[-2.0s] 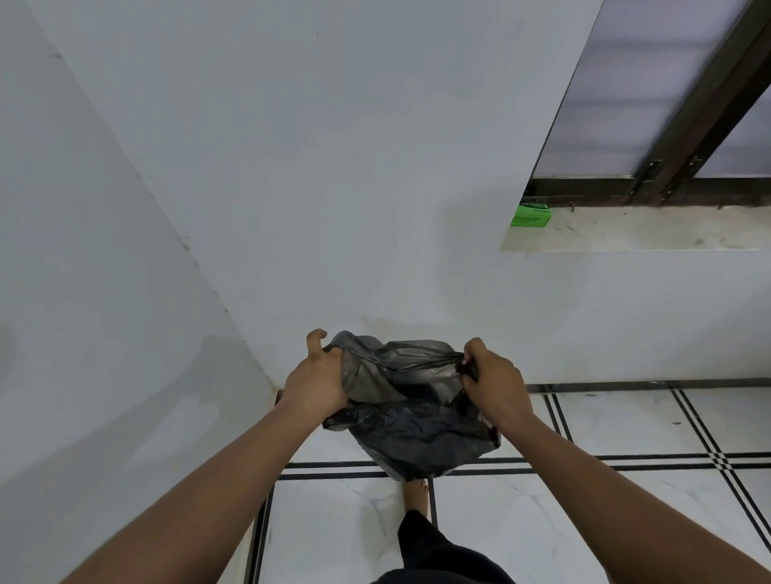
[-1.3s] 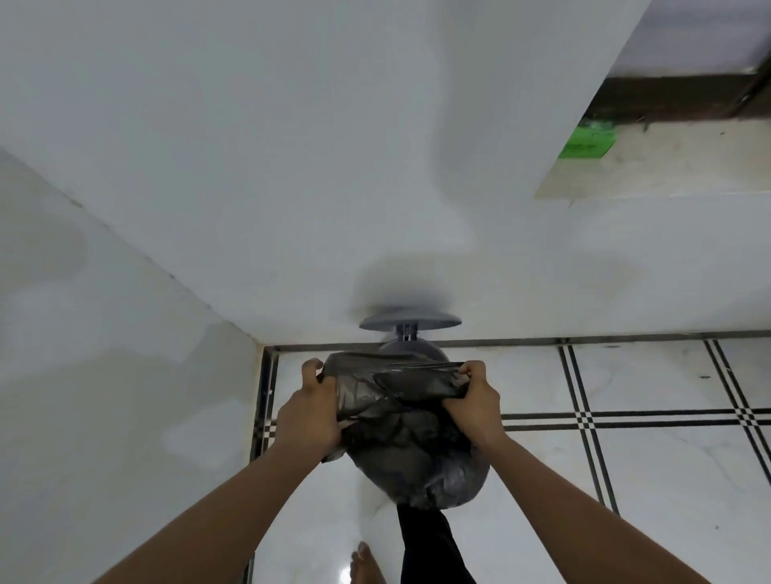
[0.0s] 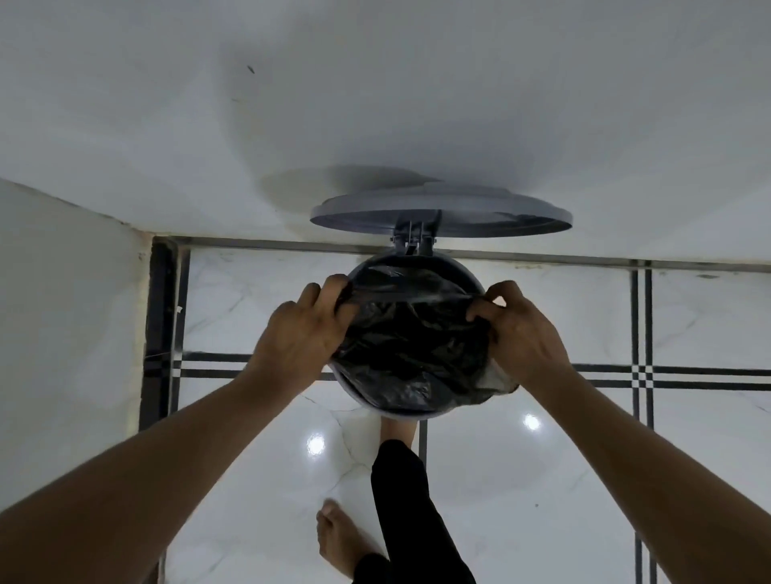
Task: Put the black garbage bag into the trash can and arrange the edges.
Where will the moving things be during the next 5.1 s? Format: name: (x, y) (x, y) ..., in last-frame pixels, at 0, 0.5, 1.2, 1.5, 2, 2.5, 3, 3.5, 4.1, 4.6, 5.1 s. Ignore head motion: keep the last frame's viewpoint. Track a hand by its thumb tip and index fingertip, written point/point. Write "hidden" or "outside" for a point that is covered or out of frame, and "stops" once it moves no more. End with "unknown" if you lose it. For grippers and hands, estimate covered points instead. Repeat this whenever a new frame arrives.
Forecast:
black garbage bag: (412, 340) (418, 354) (411, 312) (414, 314) (412, 320) (410, 325) (409, 327) stops
left hand: (309, 332)/(331, 305) (375, 338)/(392, 307) (360, 262)/(366, 278) (347, 276)/(358, 279) (303, 328)/(327, 309) (318, 361)/(309, 326) (345, 388)/(329, 357) (348, 403)/(331, 381) (325, 356)/(327, 368) (327, 366)/(336, 357) (332, 354)/(337, 353)
right hand: (489, 334)/(472, 317) (483, 313)/(473, 305) (473, 272)/(447, 262) (497, 286)/(460, 280) (496, 317)/(483, 309) (504, 355)/(496, 349) (483, 383)/(489, 353) (485, 387)/(477, 378) (495, 356)/(493, 353) (501, 344)/(493, 343) (505, 338)/(486, 348)

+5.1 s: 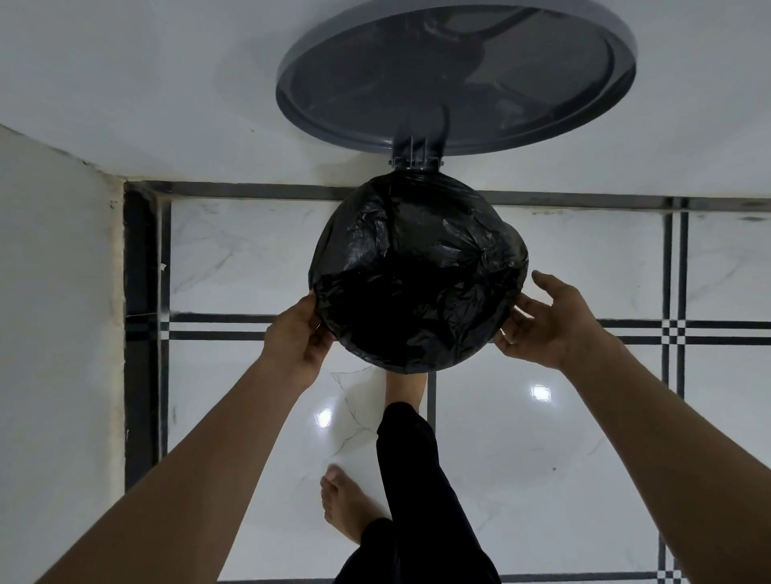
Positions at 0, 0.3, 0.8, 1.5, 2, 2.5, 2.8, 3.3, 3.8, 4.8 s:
left hand: (326, 300)/(331, 299) (319, 301)/(326, 302) (327, 289)/(335, 291) (299, 289)/(332, 296) (358, 184)/(360, 183) (330, 213)/(351, 203) (307, 250)/(305, 250) (316, 277)/(315, 280) (314, 284)/(316, 280) (314, 284)/(315, 278)
right hand: (528, 277)/(504, 291) (519, 285)/(502, 298) (525, 284)/(494, 298) (523, 286)/(485, 301) (490, 201)/(483, 213) (497, 196)/(485, 204) (397, 291)/(399, 286) (397, 295)/(402, 293) (393, 294)/(398, 293) (401, 287)/(404, 291)

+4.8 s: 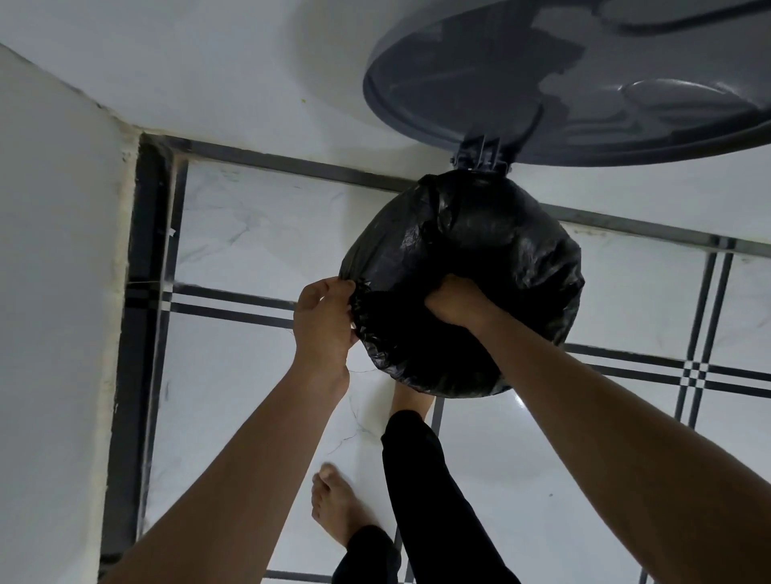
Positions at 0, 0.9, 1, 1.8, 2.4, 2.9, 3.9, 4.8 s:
left hand: (349, 287)/(349, 279) (345, 286)/(347, 281) (345, 287)/(348, 280) (350, 301)/(359, 304) (369, 367)/(363, 299) (373, 350)/(360, 323) (350, 312)/(341, 294) (354, 293)/(362, 296)
right hand: (435, 298)/(434, 301) (424, 306)/(423, 303) (433, 317)/(433, 316) (562, 342)/(563, 333) (552, 347)/(542, 332) (516, 393)/(529, 343) (569, 331)/(555, 325) (580, 327)/(537, 329)

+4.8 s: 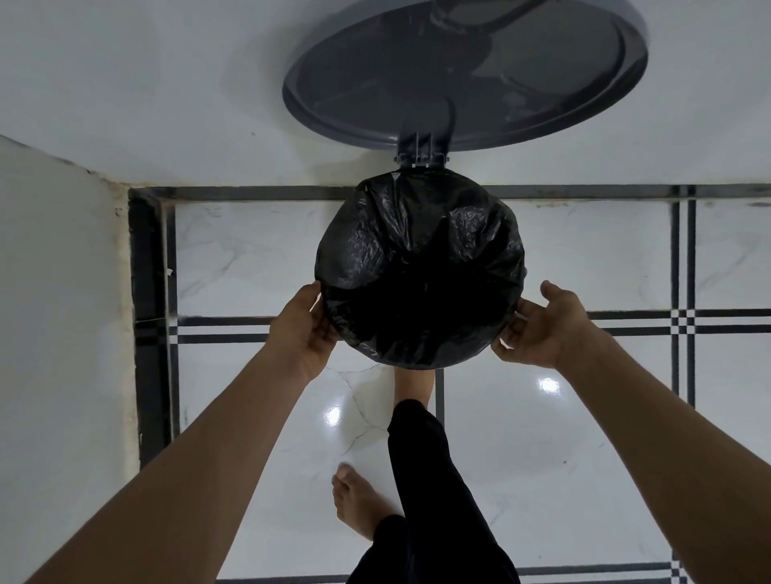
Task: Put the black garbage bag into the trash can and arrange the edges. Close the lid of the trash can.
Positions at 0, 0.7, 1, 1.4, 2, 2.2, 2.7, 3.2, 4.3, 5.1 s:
gray trash can lid: (465, 67) (465, 67) (465, 67) (465, 67) (465, 67) (465, 67) (465, 67) (465, 67) (465, 67) (460, 124)
left hand: (327, 291)/(334, 291) (317, 286)/(342, 294) (311, 288)/(339, 296) (318, 215)/(332, 234) (320, 203)/(343, 230) (306, 225)/(322, 234) (331, 305)/(337, 300) (332, 307)/(335, 300) (305, 272)/(303, 291) (436, 167)/(442, 101)
right hand: (538, 287)/(498, 295) (538, 285)/(496, 293) (532, 285)/(492, 295) (514, 208)/(507, 217) (497, 186)/(488, 220) (522, 190)/(505, 211) (529, 281)/(511, 288) (533, 275)/(500, 290) (532, 283)/(517, 291) (516, 161)/(521, 86)

